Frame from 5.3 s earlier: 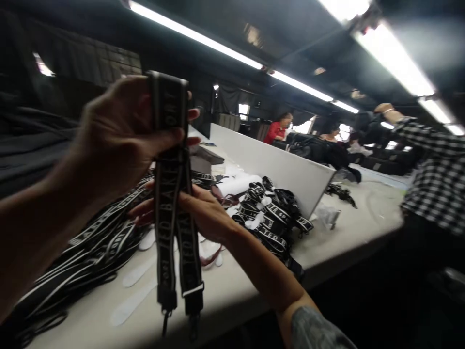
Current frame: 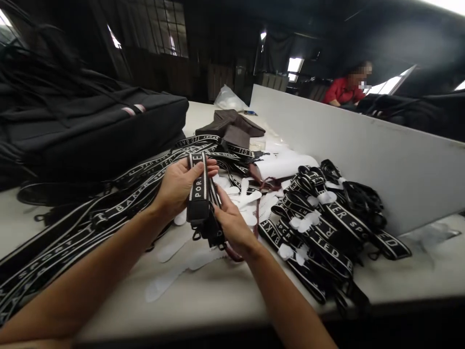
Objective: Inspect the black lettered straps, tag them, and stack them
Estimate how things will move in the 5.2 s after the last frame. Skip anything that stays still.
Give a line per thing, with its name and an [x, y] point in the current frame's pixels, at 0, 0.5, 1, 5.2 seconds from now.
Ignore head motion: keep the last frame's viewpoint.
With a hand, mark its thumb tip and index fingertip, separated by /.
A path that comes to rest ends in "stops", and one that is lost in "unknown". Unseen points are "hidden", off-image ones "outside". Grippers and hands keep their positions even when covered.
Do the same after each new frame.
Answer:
black lettered strap: [201, 197] [218, 197] [218, 193] [176, 165]
left hand: [207, 164]/[211, 161] [223, 180]/[220, 172] [223, 204]/[227, 193] [189, 194]/[182, 182]
right hand: [210, 199]/[212, 181] [211, 199]/[211, 192] [222, 200]/[221, 196] [196, 210]/[210, 198]

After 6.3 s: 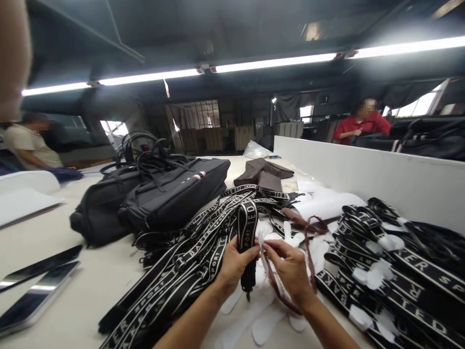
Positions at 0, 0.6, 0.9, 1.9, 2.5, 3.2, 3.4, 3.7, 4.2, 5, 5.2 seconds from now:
black lettered strap: [247, 240] [245, 272] [253, 298] [255, 239] [264, 261] [264, 248] [264, 247] [252, 244] [252, 247] [258, 264] [259, 265]
white paper tag: [262, 242] hidden hidden [264, 255] [257, 247] [251, 239] [254, 234] [253, 241] [260, 253] [256, 246] [257, 246]
left hand: [263, 246]/[256, 240] [261, 243]/[254, 242] [273, 264]/[262, 258] [258, 256]/[254, 251] [271, 259]/[271, 263] [263, 252]/[261, 248] [264, 249]/[264, 243] [254, 240]/[253, 241] [255, 245]/[253, 233] [255, 243]/[257, 249] [256, 244]/[260, 251]
right hand: [265, 245]/[262, 244] [281, 230]/[275, 231] [295, 226]/[288, 223] [271, 247]/[265, 247] [265, 254]/[269, 263] [262, 253]/[263, 253] [263, 246]/[263, 248] [261, 246]/[264, 248] [258, 253]/[255, 245] [259, 247]/[261, 253] [259, 248]/[262, 254]

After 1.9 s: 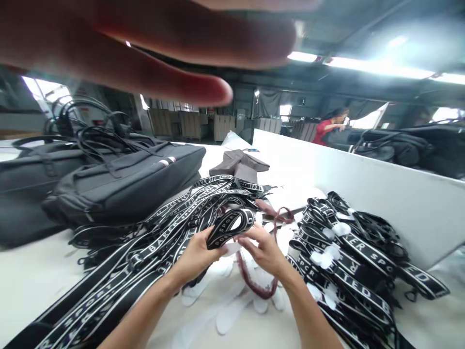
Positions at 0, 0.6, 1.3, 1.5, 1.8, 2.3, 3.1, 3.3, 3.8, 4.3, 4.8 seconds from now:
black lettered strap: [225, 231] [232, 253] [234, 239] [233, 239] [222, 236] [222, 239] [227, 256] [227, 257] [230, 266] [229, 273] [227, 274]
white paper tag: [232, 247] [227, 240] [220, 231] [224, 226] [223, 233] [229, 245] [226, 238] [227, 238] [230, 239] stops
left hand: [226, 249]/[223, 243] [239, 251]/[239, 254] [233, 244]/[230, 240] [233, 241]/[234, 235] [223, 233]/[223, 233] [224, 238]/[224, 225] [224, 235]/[226, 241] [225, 236]/[229, 243] [225, 246]/[231, 241] [229, 251]/[234, 242] [227, 250]/[233, 246]
right hand: [240, 239]/[235, 238] [233, 246]/[237, 255] [230, 246]/[232, 244] [233, 238]/[232, 240] [231, 238]/[234, 240] [227, 246]/[225, 237] [229, 239]/[230, 245] [229, 240]/[231, 245] [228, 245]/[226, 234] [232, 244]/[232, 247] [233, 245]/[228, 246]

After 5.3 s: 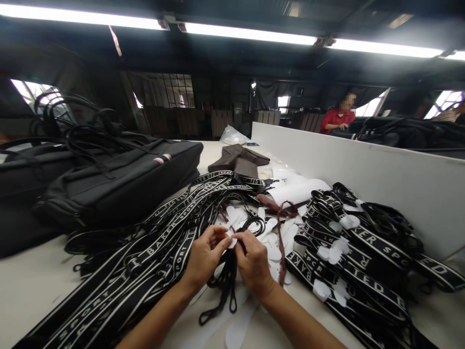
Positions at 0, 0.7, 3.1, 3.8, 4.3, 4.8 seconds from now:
black lettered strap: [230, 267] [228, 264] [366, 168] hidden hidden hidden
black lettered strap: hidden hidden hidden [219, 198] [216, 186] [208, 196]
left hand: [231, 238]/[228, 238] [225, 238]/[226, 244] [220, 241]/[219, 232] [206, 226]/[206, 224] [209, 223]/[207, 210] [203, 220]/[198, 211]
right hand: [239, 240]/[230, 241] [229, 235]/[229, 251] [367, 179]/[364, 169] [233, 198]/[232, 197] [232, 157]/[221, 155] [216, 176]/[216, 176]

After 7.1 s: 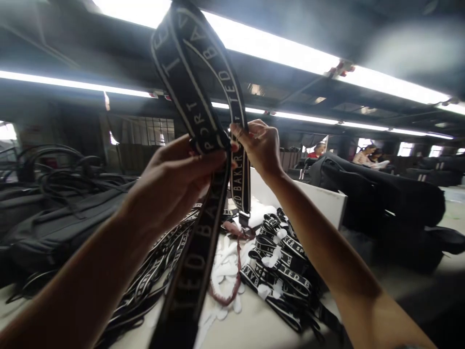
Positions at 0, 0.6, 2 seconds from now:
black lettered strap: [207, 136] [193, 193] [202, 247]
left hand: [224, 161]/[226, 145] [198, 119]/[231, 122] [207, 163]/[213, 179]
right hand: [233, 125]/[238, 141] [214, 153]/[210, 167] [190, 268]/[180, 267]

